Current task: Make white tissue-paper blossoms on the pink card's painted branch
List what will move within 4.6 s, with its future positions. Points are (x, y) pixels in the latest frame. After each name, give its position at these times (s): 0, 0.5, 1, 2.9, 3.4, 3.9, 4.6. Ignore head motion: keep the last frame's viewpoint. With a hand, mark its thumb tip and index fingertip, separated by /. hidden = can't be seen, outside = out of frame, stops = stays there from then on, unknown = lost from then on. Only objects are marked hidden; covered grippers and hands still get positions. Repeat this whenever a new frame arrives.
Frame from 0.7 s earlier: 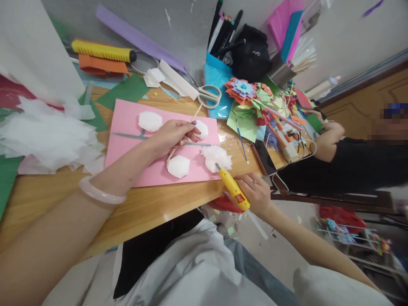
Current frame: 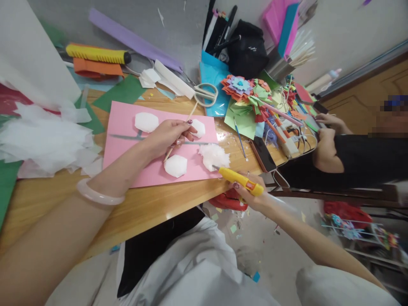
yellow hot glue gun: (244, 182) (242, 174) hidden (247, 143) stops
thin wooden stick: (181, 132) (182, 132) (182, 131) (168, 131) (241, 209) (252, 184) (235, 175)
left hand: (190, 126)/(195, 134) (191, 126)/(194, 134) (190, 125)/(194, 135) (177, 124)/(182, 116) (247, 185)/(224, 181) (46, 109)/(51, 114) (72, 105)/(64, 113)
right hand: (232, 182)/(233, 190) (240, 166)/(240, 189) unknown

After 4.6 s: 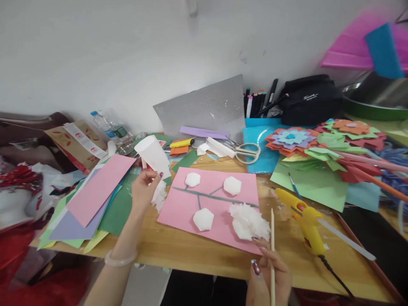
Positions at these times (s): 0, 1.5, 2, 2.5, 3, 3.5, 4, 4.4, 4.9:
thin wooden stick: (273, 259) (265, 260) (272, 269) (254, 268) (256, 268) (297, 283) (295, 285) (280, 262) (261, 216)
small white tissue square: (155, 176) (213, 229) (211, 218) (207, 225) (209, 225) (233, 216) (241, 219) (240, 218) (236, 216)
left hand: (160, 175)/(157, 178) (208, 230)/(221, 215) (207, 222)/(213, 205) (204, 227)/(213, 211) (207, 229)/(214, 212) (210, 217)/(211, 199) (236, 214)/(247, 196) (237, 212)/(249, 195) (234, 210)/(247, 196)
right hand: (252, 256)/(257, 252) (317, 260)/(263, 263) (328, 288)/(266, 268) (298, 270)/(248, 268) (298, 273)/(251, 267) outside/(287, 275) (322, 286)/(272, 264) (289, 245)/(257, 242) (245, 190)/(249, 212)

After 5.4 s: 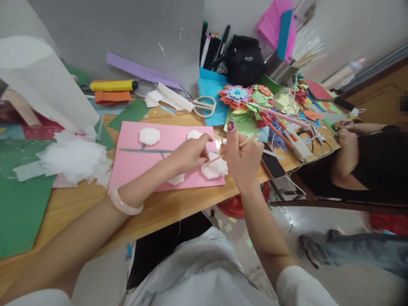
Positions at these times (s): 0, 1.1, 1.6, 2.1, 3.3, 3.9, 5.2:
thin wooden stick: (235, 149) (244, 171) (244, 171) (243, 183) (248, 181) (246, 185) (249, 189)
small white tissue square: hidden hidden hidden (188, 152) (202, 160) (201, 166) (203, 166)
left hand: (202, 160)/(213, 145) (157, 118)/(152, 132) (76, 140)/(74, 141) (190, 149)/(185, 146) (195, 167)/(203, 151) (196, 165)/(201, 149) (199, 172)/(206, 152)
right hand: (230, 127)/(223, 156) (246, 173)/(235, 174) (247, 172)/(236, 173) (262, 175)/(238, 186) (274, 176)/(252, 188) (271, 177)/(248, 190) (271, 184)/(249, 194)

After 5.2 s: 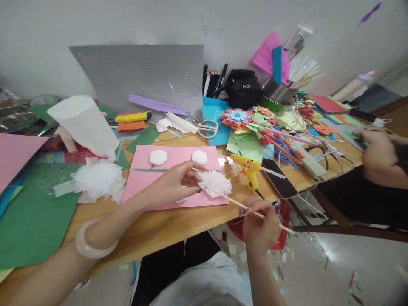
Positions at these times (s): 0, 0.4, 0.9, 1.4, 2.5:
thin wooden stick: (250, 210) (258, 209) (252, 200) (253, 195) (242, 187)
small white tissue square: (204, 185) (209, 181) (213, 181) (217, 180) (212, 183)
left hand: (200, 191)/(207, 172) (200, 184)/(201, 170) (205, 187)/(206, 173) (208, 180)/(210, 167) (205, 181)/(211, 168)
right hand: (272, 206)/(250, 215) (287, 206)/(257, 215) (270, 193)/(244, 201) (268, 185)/(244, 194) (251, 171)/(235, 188)

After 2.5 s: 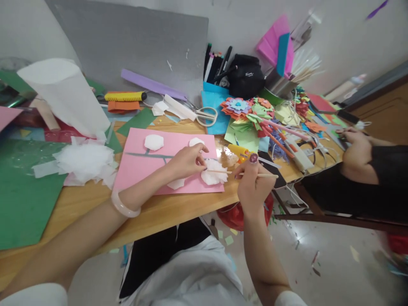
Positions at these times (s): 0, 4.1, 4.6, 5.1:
thin wooden stick: (241, 174) (246, 176) (245, 178) (237, 182)
right hand: (252, 158)/(232, 175) (254, 173)/(242, 175) (249, 175)/(242, 176) unknown

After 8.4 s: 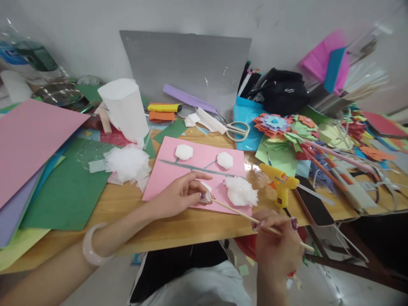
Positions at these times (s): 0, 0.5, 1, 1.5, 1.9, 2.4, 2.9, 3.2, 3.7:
thin wooden stick: (261, 224) (259, 232) (260, 227) (295, 224) (297, 227) (307, 231) (298, 227) (293, 202) (303, 204)
small white tissue square: (209, 196) (208, 196) (210, 193) (243, 190) (251, 193) (260, 193) (251, 190) (258, 193) (252, 193)
left hand: (209, 199)/(211, 182) (210, 198)/(208, 181) (209, 200)/(206, 178) (211, 199)/(205, 184) (235, 198)/(230, 195) (239, 187)/(241, 190) (237, 186)/(241, 189) (226, 191)/(226, 193) (192, 197)/(189, 201)
right hand: (291, 222)/(263, 230) (284, 237)/(253, 236) (299, 238)/(256, 230) (347, 234)/(297, 228) (332, 231)/(289, 226) (340, 235)/(295, 226) (323, 225)/(283, 221) (300, 184)/(276, 200) (339, 188)/(289, 205)

